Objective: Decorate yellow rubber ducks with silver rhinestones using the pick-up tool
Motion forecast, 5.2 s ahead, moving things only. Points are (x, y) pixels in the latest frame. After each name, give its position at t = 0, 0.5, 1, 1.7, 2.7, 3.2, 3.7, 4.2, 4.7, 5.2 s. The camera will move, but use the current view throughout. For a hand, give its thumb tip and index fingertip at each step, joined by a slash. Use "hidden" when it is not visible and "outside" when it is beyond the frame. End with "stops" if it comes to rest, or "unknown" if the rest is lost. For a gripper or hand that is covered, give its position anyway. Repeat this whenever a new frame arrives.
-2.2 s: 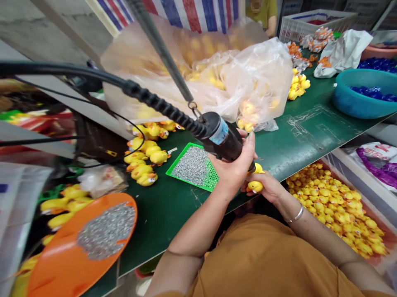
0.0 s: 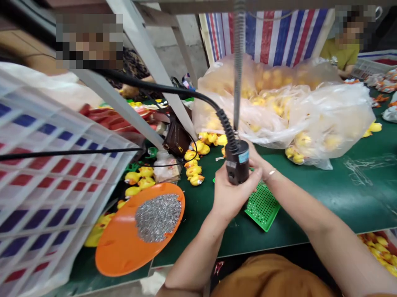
black electric screwdriver: (238, 165) (283, 172) (310, 185) (260, 166) (254, 175) (254, 176) (300, 209) (306, 200) (309, 189) (308, 188)
pair of yellow toy ducks: hidden (312, 188) (312, 209) (325, 217) (312, 224) (304, 228) (300, 226) (300, 228) (301, 230) (296, 222)
left hand: (263, 167)/(253, 168) (318, 175)/(302, 170) (338, 213)/(325, 204) (285, 165)/(273, 162) (277, 173)/(267, 170) (280, 172)/(268, 170) (364, 214)/(327, 193) (362, 206)/(331, 191) (352, 193)/(329, 194) (360, 194)/(326, 186)
right hand: (232, 150)/(233, 147) (322, 200)/(313, 178) (312, 183)/(295, 188) (330, 207)/(322, 202) (315, 220)/(298, 210) (293, 228)/(289, 221) (287, 223)/(287, 216) (289, 223)/(288, 214) (288, 223)/(289, 217) (284, 218)/(287, 212)

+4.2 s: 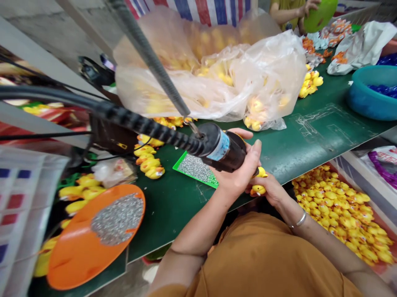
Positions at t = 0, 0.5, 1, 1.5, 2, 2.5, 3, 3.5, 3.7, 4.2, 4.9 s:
black electric screwdriver: (225, 151) (237, 143) (230, 141) (192, 157) (191, 160) (193, 159) (208, 145) (206, 150) (203, 151) (203, 153) (202, 157)
pair of yellow toy ducks: (259, 182) (257, 183) (254, 179) (256, 176) (257, 175) (257, 176) (256, 173) (258, 174) (258, 175) stops
left hand: (263, 140)/(251, 138) (269, 135)/(256, 142) (265, 131)/(249, 136) (216, 148)/(209, 148) (216, 149)/(208, 151) (216, 149)/(208, 151) (250, 136)/(238, 137) (247, 140)/(236, 139) (244, 141)/(235, 139) (245, 142)/(235, 141) (244, 147)/(232, 145)
right hand: (247, 181)/(250, 175) (244, 181)/(248, 177) (243, 179)/(247, 173) (250, 174)/(246, 170) (251, 176)/(250, 172) (248, 176)/(249, 176) (249, 172)/(249, 170) (250, 172)/(250, 168) (250, 173)/(250, 171) stops

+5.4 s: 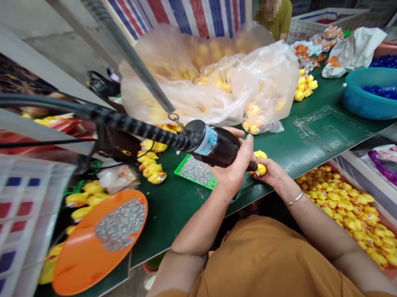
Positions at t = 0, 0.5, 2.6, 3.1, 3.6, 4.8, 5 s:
black electric screwdriver: (217, 146) (208, 150) (209, 137) (188, 142) (160, 142) (190, 156) (191, 157)
pair of yellow toy ducks: hidden hidden hidden hidden (197, 130) (252, 172) (251, 174)
left hand: (252, 135)/(243, 136) (246, 138)/(235, 136) (231, 133)/(224, 136) (205, 135)/(204, 140) (186, 134)/(183, 137) (212, 146)/(205, 148) (211, 147)/(205, 150)

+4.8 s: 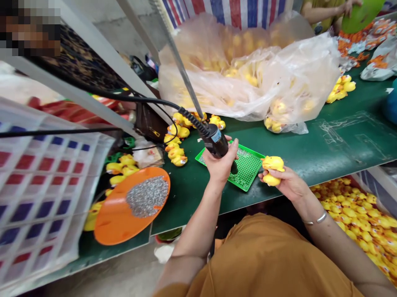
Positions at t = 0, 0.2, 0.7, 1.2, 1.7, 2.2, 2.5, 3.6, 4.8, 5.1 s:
black electric screwdriver: (218, 145) (218, 146) (211, 137) (243, 145) (256, 137) (254, 136) (250, 140) (224, 152) (244, 148) (242, 147)
pair of yellow toy ducks: (272, 171) (271, 172) (272, 175) (279, 177) (278, 177) (277, 178) (278, 178) (278, 174) stops
left hand: (239, 139)/(231, 140) (238, 140)/(231, 141) (240, 129)/(232, 130) (286, 136)/(270, 133) (296, 129)/(279, 132) (297, 128)/(276, 139) (295, 130)/(276, 140) (246, 147)/(239, 148) (291, 141)/(271, 140) (288, 139)/(271, 138)
right hand: (267, 171)/(264, 165) (266, 171)/(265, 171) (260, 175)/(264, 172) (268, 175)/(267, 174) (267, 176)/(265, 175) (266, 175)/(262, 177) (266, 176)/(263, 178) (267, 172)/(269, 171) (268, 170)/(271, 167) (268, 169)/(270, 165)

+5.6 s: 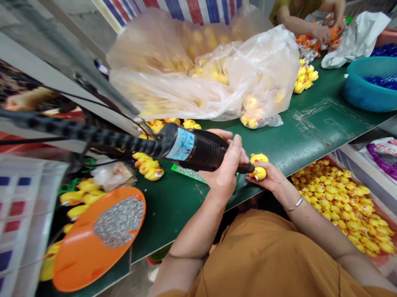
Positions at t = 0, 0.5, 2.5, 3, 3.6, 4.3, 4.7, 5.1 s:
black electric screwdriver: (198, 150) (224, 135) (172, 138) (189, 153) (188, 154) (205, 153) (222, 146) (211, 145)
pair of yellow toy ducks: hidden hidden (216, 127) (256, 164) (256, 171) (260, 167) (261, 165) (260, 169)
left hand: (243, 134)/(230, 137) (263, 127)/(249, 136) (196, 129)/(193, 133) (213, 144)/(207, 146) (216, 142)/(208, 145) (244, 138)/(232, 140) (255, 136)/(245, 144) unknown
right hand: (249, 166)/(253, 163) (250, 162)/(255, 157) (212, 131)/(211, 124) (259, 166)/(251, 158) (249, 170)/(251, 167) (252, 165)/(254, 161) (251, 165)/(253, 160) (251, 169)/(250, 162)

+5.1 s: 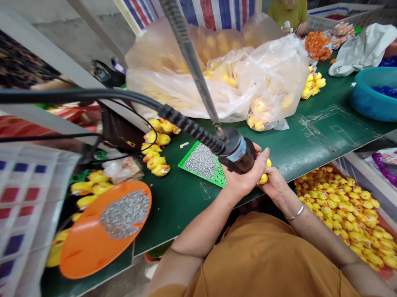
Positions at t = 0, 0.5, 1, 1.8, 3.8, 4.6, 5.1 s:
black electric screwdriver: (223, 145) (208, 143) (206, 157) (197, 149) (245, 140) (147, 157) (195, 148)
pair of yellow toy ducks: (159, 166) (159, 166) (159, 166) (159, 166) (159, 166) (228, 162) (266, 160)
right hand: (256, 170)/(256, 163) (256, 167)/(258, 159) (254, 173)/(257, 163) (251, 177)/(253, 167) unknown

